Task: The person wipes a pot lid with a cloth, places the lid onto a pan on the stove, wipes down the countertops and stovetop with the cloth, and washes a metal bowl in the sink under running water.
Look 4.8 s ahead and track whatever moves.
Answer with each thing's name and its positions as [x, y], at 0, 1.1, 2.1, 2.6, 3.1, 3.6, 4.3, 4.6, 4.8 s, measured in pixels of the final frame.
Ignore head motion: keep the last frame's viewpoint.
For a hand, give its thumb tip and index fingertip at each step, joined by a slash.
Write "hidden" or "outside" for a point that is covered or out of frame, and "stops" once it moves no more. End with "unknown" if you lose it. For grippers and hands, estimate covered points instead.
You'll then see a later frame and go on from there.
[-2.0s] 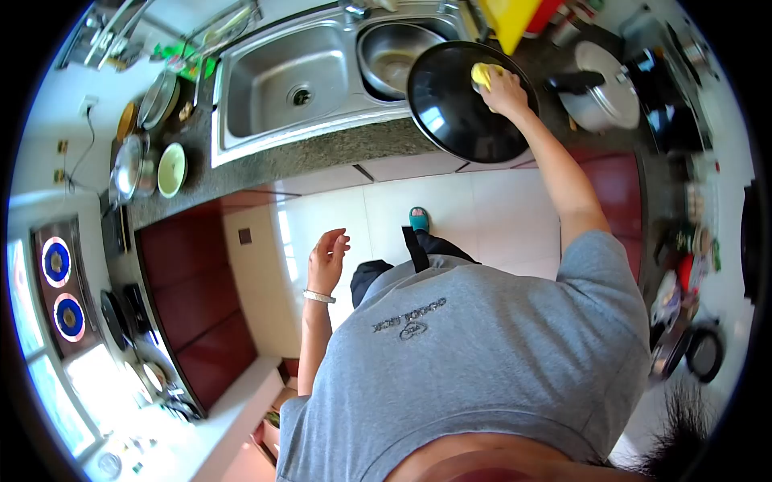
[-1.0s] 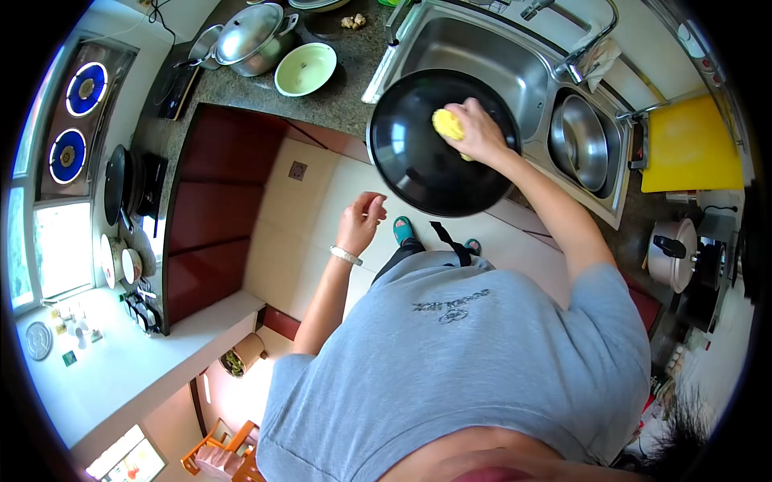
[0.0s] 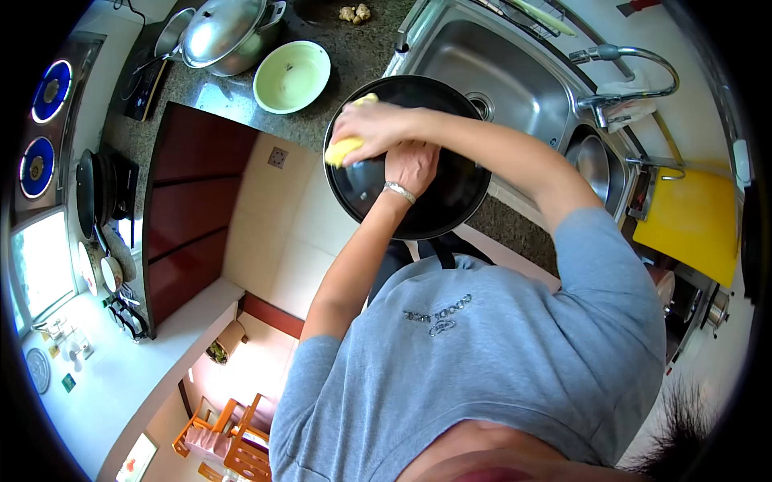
black pot lid with knob: [408, 158] [408, 153] [407, 152] [409, 151] [411, 152] [411, 152] [346, 156] [228, 239] [202, 289]
yellow cloth: [346, 139] [445, 104] [474, 193] [469, 125] [660, 141] [656, 134] [650, 123] stops
white cloth: [625, 108] [625, 108] [625, 108] [625, 108] [625, 108] [625, 108] [655, 145] [451, 157] [249, 202]
left hand: [435, 150]/[434, 133] [448, 142]/[446, 111] [444, 149]/[454, 122] [444, 148]/[458, 118] [447, 149]/[460, 117] [443, 153]/[429, 130] [347, 213]/[319, 181] [200, 296]/[178, 287] [173, 335]/[158, 332]
right hand: [347, 165]/[339, 145] [441, 107]/[445, 90] [493, 208]/[487, 199] [478, 147]/[475, 135] [672, 135]/[677, 132] [639, 84]/[650, 93] [684, 140]/[676, 120] [628, 115]/[561, 54] [243, 188]/[240, 156]

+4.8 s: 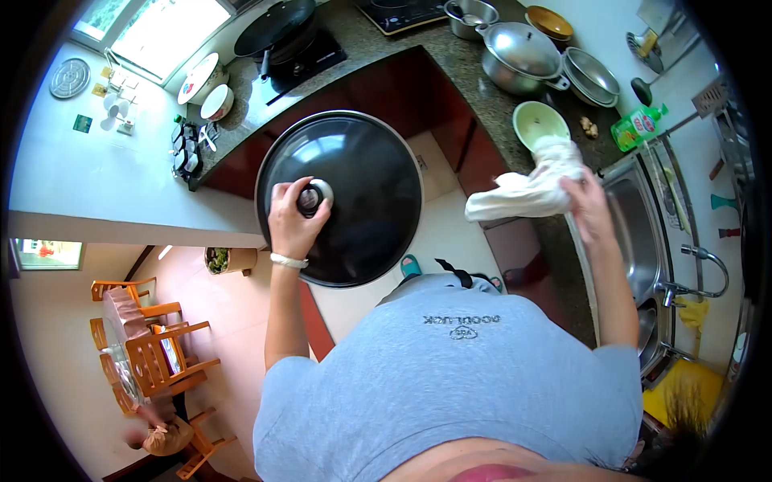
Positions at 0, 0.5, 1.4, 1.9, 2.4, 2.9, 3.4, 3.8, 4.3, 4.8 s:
black pot lid with knob: [339, 199] [274, 146] [282, 44] [278, 36] stops
white cloth: [533, 187] [424, 126] [383, 39] outside outside outside outside outside outside outside
left hand: [322, 201]/[309, 181] [238, 117]/[231, 104] [267, 12]/[259, 14] [264, 5]/[251, 2] [244, 73]/[236, 74] [234, 91]/[229, 93] unknown
right hand: [563, 180]/[562, 161] [414, 98]/[418, 96] [384, 15]/[384, 22] outside outside outside unknown

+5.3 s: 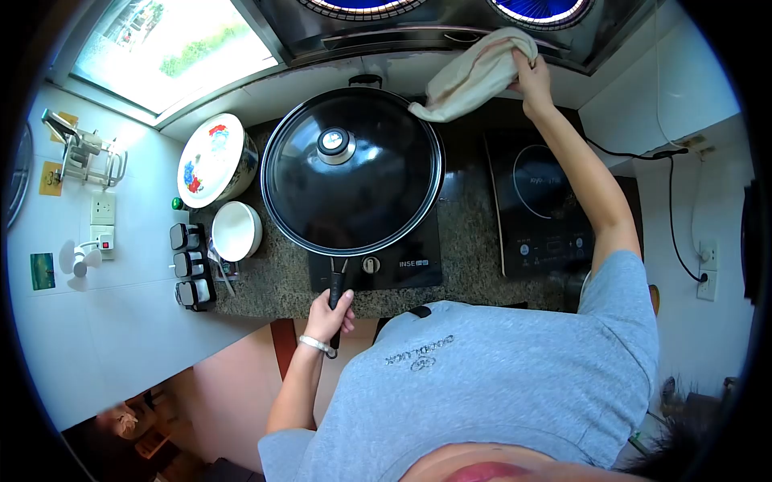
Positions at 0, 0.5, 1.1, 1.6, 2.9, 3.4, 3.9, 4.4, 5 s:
black pot lid with knob: [351, 171] [322, 193] [283, 210] [297, 211] [336, 176] [359, 172] stops
white cloth: [476, 75] [458, 91] [305, 92] [474, 84] [468, 95] [454, 127] [457, 267] [454, 216] [419, 281]
black wok with long handle: [351, 177] [322, 200] [285, 216] [298, 217] [336, 182] [357, 178] [358, 180] stops
left hand: [352, 293]/[348, 304] [327, 324]/[325, 337] [316, 339]/[316, 352] [319, 338]/[318, 352] [337, 303]/[333, 317] [362, 290]/[359, 302] [350, 289]/[364, 290] [316, 338]/[329, 337] [344, 337]/[349, 335]
right hand: [513, 48]/[515, 49] [456, 57]/[458, 60] [309, 67]/[310, 65] [494, 63]/[494, 61] [470, 85]/[466, 74] [439, 132]/[449, 113] [467, 289]/[456, 277] [444, 221]/[444, 195] [401, 309]/[393, 291]

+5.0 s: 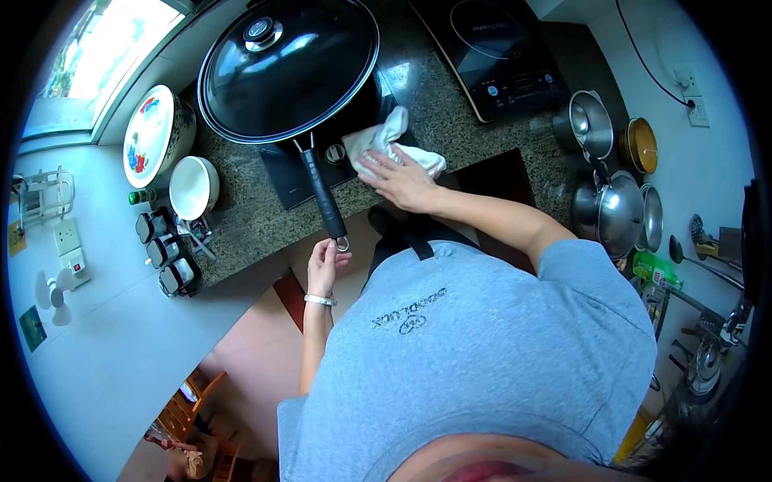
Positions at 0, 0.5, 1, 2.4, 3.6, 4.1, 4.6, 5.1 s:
white cloth: [390, 147] [411, 60] [459, 142] [510, 24] [371, 163] [265, 188] [231, 106] [214, 112]
left hand: [332, 241]/[338, 241] [333, 245]/[335, 245] [363, 225]/[366, 225] [355, 238]/[359, 239] [290, 303]/[294, 300] [259, 308]/[262, 303] [201, 240]/[204, 232] [189, 219]/[199, 213]
right hand: [382, 186]/[365, 167] [394, 56]/[393, 35] [461, 148]/[463, 125] [493, 17]/[499, 8] [352, 184]/[344, 165] [258, 215]/[250, 201] [214, 123]/[211, 108] [216, 138]/[209, 130]

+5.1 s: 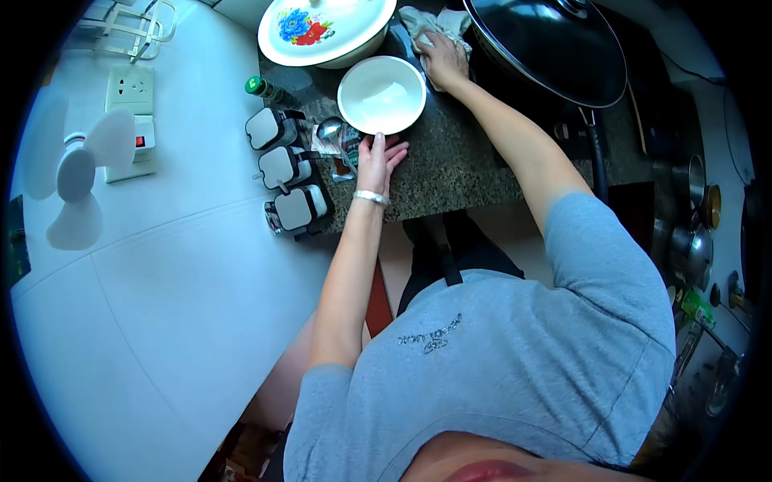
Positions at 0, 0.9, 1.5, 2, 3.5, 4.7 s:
white cloth: [434, 29] [516, 178] [454, 142] [392, 92] [558, 188] [637, 340]
white bowl: [381, 95] [380, 95] [371, 169] [370, 272] [441, 259] [661, 275]
left hand: [379, 132]/[379, 131] [374, 126]/[362, 124] [361, 209]/[344, 187] [361, 303]/[347, 281] [420, 290]/[410, 262] [658, 263]/[659, 253]
right hand: [423, 57]/[415, 44] [528, 212]/[516, 197] [438, 170]/[420, 147] [386, 122]/[367, 106] [564, 212]/[554, 208] [625, 351]/[637, 338]

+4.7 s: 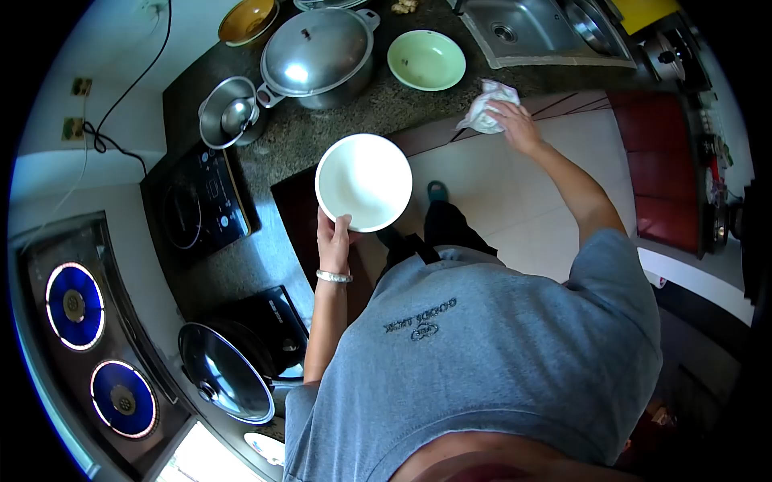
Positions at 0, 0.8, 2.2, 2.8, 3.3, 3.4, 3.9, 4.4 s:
white cloth: [489, 107] [517, 53] [496, 65] [425, 75] [410, 90] [398, 89] [381, 78] [378, 77]
white bowl: [363, 182] [430, 54] [437, 17] stops
steel pot with domed lid: [320, 57] [320, 57] [320, 57] [330, 53] [317, 32] [292, 21] [149, 95] [154, 112]
left hand: [346, 215]/[335, 196] [404, 70]/[386, 66] [348, 86]/[355, 95] [280, 85]/[294, 88] [245, 76]/[271, 71] [215, 75]/[240, 66] [115, 161]/[125, 153] [136, 165]/[145, 154]
right hand: [509, 127]/[485, 113] [525, 64]/[519, 44] [507, 64]/[489, 53] [436, 70]/[417, 60] [411, 75]/[398, 62] [399, 72]/[386, 60] [383, 74]/[368, 65] [381, 75]/[367, 65]

